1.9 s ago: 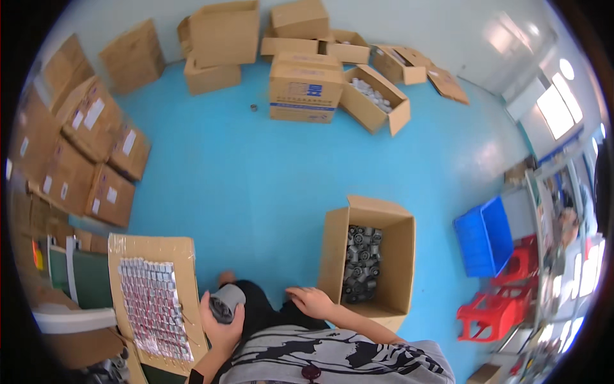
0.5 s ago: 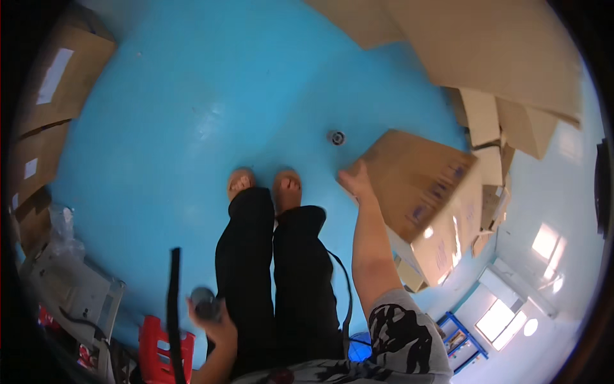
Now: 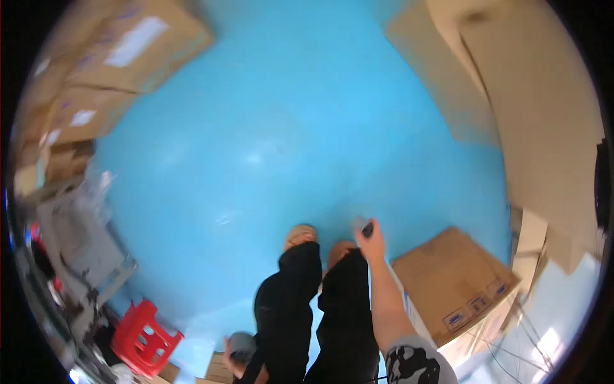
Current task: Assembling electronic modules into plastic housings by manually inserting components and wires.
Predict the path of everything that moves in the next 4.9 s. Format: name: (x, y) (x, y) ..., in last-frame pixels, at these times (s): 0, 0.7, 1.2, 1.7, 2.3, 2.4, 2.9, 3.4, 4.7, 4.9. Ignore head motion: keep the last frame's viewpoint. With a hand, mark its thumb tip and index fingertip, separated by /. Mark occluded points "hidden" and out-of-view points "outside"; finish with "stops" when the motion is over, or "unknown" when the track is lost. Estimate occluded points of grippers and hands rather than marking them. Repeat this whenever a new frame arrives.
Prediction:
gray cylindrical plastic housing: (241, 348) outside outside outside outside outside outside (98, 364) (109, 381) (106, 377)
gray cylindrical plastic housing: (364, 228) hidden hidden outside outside outside outside (95, 366) (99, 374) (94, 367)
left hand: (254, 349)/(223, 347) outside outside outside outside outside outside/(112, 383) (99, 365)/(97, 363) (110, 379)/(102, 377) (107, 377)/(99, 367)
right hand: (357, 235)/(372, 222) outside outside outside outside outside (106, 366)/(98, 357) (104, 363)/(93, 357) (96, 371)/(89, 368) unknown

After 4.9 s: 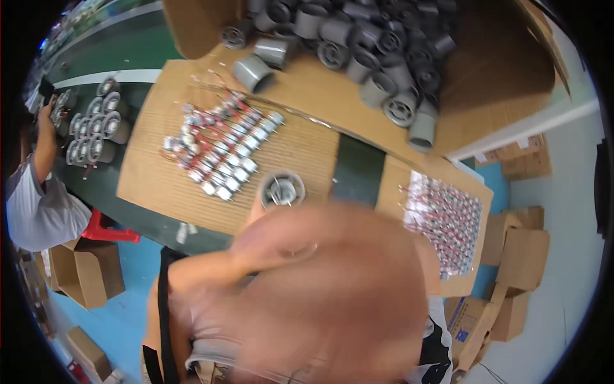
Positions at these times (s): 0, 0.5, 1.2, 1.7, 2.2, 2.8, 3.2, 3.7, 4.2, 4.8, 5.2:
gray cylindrical plastic housing: (241, 240) (275, 201) (235, 230) (240, 220) (239, 218) (237, 214) (239, 209) (246, 205) (248, 204) (246, 197) (242, 190)
gray cylindrical plastic housing: (282, 190) (281, 161) (265, 177) stops
small motor with red and black wires: hidden hidden (274, 131) (308, 136) hidden hidden hidden hidden hidden hidden (242, 190)
left hand: (298, 245)/(281, 207) (279, 219)/(265, 169) (246, 259)/(240, 212) (246, 247)/(240, 196) (245, 248)/(236, 196) (240, 246)/(232, 197) (235, 245)/(233, 199) (231, 239)/(233, 208) (232, 234)/(229, 220) (223, 231)/(213, 232) (219, 236)/(215, 231)
right hand: (278, 312)/(243, 313) (287, 128)/(285, 109) (275, 128)/(278, 131) (316, 110)/(297, 124) (258, 248)/(259, 229) (267, 243)/(256, 225) (259, 244)/(241, 231) (251, 241)/(238, 240) (254, 246)/(240, 237) (250, 227)/(256, 204) (256, 233)/(255, 205)

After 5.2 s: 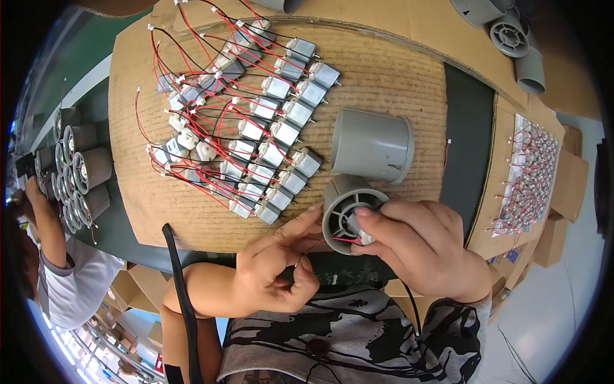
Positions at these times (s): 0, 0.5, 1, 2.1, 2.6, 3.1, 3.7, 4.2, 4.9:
gray cylindrical plastic housing: (354, 215) (327, 252) (101, 156) stops
gray cylindrical plastic housing: (372, 145) (372, 145) (364, 122) (394, 114) (394, 114) (376, 174) (371, 178) (377, 179) (372, 187)
small motor with red and black wires: (361, 226) (322, 252) (92, 159) stops
small motor with red and black wires: hidden hidden hidden hidden (416, 208) (464, 210) (428, 194) (393, 179) (184, 205)
small motor with red and black wires: hidden hidden hidden (329, 234) (369, 228) (365, 233) stops
small motor with red and black wires: hidden hidden hidden (315, 240) (366, 245) (365, 251) stops
left hand: (309, 261)/(300, 255) (319, 263)/(306, 210) (128, 201)/(93, 197) (315, 147)/(272, 50) (351, 223)/(361, 188) (366, 195)/(340, 88) (359, 211)/(335, 138) (329, 200)/(332, 188) (361, 213)/(361, 145)
right hand: (367, 246)/(366, 214) (371, 242)/(382, 196) (399, 169)/(401, 159) (345, 222)/(344, 199) (477, 187)/(401, 177) (430, 213)/(439, 195) (426, 207)/(433, 197) (403, 195)/(399, 163) (376, 214)/(369, 186)

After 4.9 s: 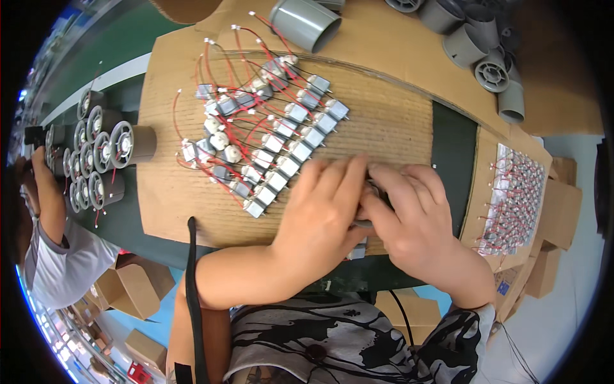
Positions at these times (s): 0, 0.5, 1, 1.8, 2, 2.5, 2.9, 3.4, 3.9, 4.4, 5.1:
gray cylindrical plastic housing: (366, 197) (135, 196) (139, 178) stops
gray cylindrical plastic housing: (305, 23) (305, 23) (303, 22) (415, 196) (398, 194) (367, 177) (376, 182) (385, 170) (373, 177) (375, 187) (148, 186)
small motor with red and black wires: (201, 195) (131, 197) (127, 180) stops
small motor with red and black wires: hidden (353, 218) (389, 222) (449, 227) (437, 218) (442, 212) (429, 195) (413, 189) (397, 182) (374, 182) (144, 190)
left hand: (356, 221)/(360, 160) (153, 196)/(109, 181) (313, 35)/outside (381, 239)/(378, 176) (389, 226)/(395, 159) (376, 227)/(305, 142) (367, 223)/(326, 139) (350, 193)/(355, 176) (334, 216)/(326, 215) (343, 216)/(348, 136) (169, 196)/(124, 180)
right hand: (369, 219)/(364, 193) (355, 235)/(363, 195) (376, 211)/(380, 192) (424, 218)/(428, 212) (411, 220)/(408, 211) (413, 208)/(411, 207) (407, 187)/(409, 180) (392, 215)/(387, 202) (407, 196)/(406, 165) (369, 210)/(373, 187) (353, 259)/(355, 233)

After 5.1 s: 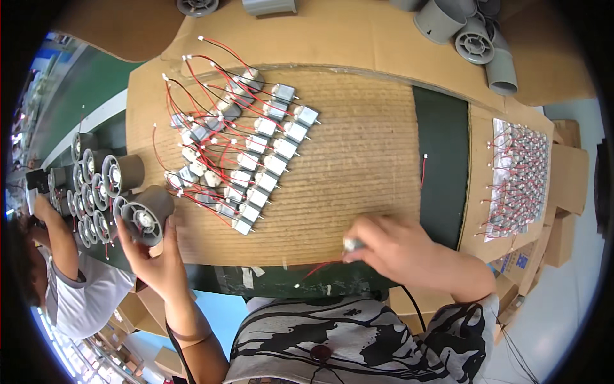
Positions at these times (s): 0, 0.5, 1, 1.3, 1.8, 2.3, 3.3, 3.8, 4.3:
gray cylindrical plastic housing: (147, 215) (139, 202) stops
gray cylindrical plastic housing: (270, 6) outside (310, 243) (306, 247) (322, 255) (330, 235) (310, 242) (164, 227) (163, 211)
small motor with red and black wires: (144, 220) (135, 203) stops
small motor with red and black wires: (352, 244) outside hidden hidden hidden hidden hidden (160, 230) (158, 212)
small motor with red and black wires: (361, 202) (361, 202) (361, 202) (361, 202) (361, 202) (361, 202) (361, 202) (388, 189) hidden
left hand: (168, 221)/(125, 213) (225, 244)/(179, 229) (314, 260)/(279, 195) (326, 262)/(280, 211) (331, 275)/(265, 225) (303, 259)/(296, 252) (329, 275)/(301, 226) (181, 241)/(146, 238) (214, 292)/(166, 316)
right hand: (352, 262)/(351, 236) outside (342, 280)/(323, 269) (361, 265)/(357, 252) (357, 274)/(353, 262) (350, 268)/(333, 244) (325, 266)/(321, 233) (358, 184)/(360, 175) outside

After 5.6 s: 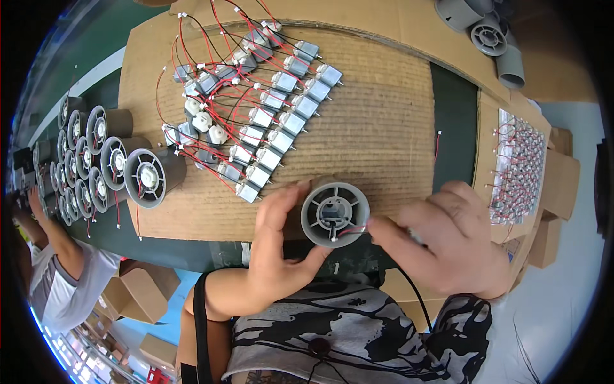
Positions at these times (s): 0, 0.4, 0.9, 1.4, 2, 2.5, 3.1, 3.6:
gray cylindrical plastic housing: (335, 213) (333, 206) (337, 197) (338, 200) (342, 197) (335, 223) (279, 249) (148, 182)
small motor with red and black wires: hidden hidden hidden hidden hidden (345, 234) (285, 246) (150, 182)
left hand: (329, 243)/(290, 183) (324, 244)/(287, 188) (313, 227)/(304, 203) (313, 231)/(307, 221) (309, 239)/(299, 244) (299, 238)/(287, 248) (316, 248)/(267, 213) (180, 171)/(121, 152)
right hand: (396, 244)/(386, 224) (380, 227)/(358, 217) (357, 220)/(344, 221) (361, 249)/(344, 231) (371, 211)/(363, 182) (332, 253)/(355, 231) (348, 283)/(342, 243) (269, 213)/(213, 199)

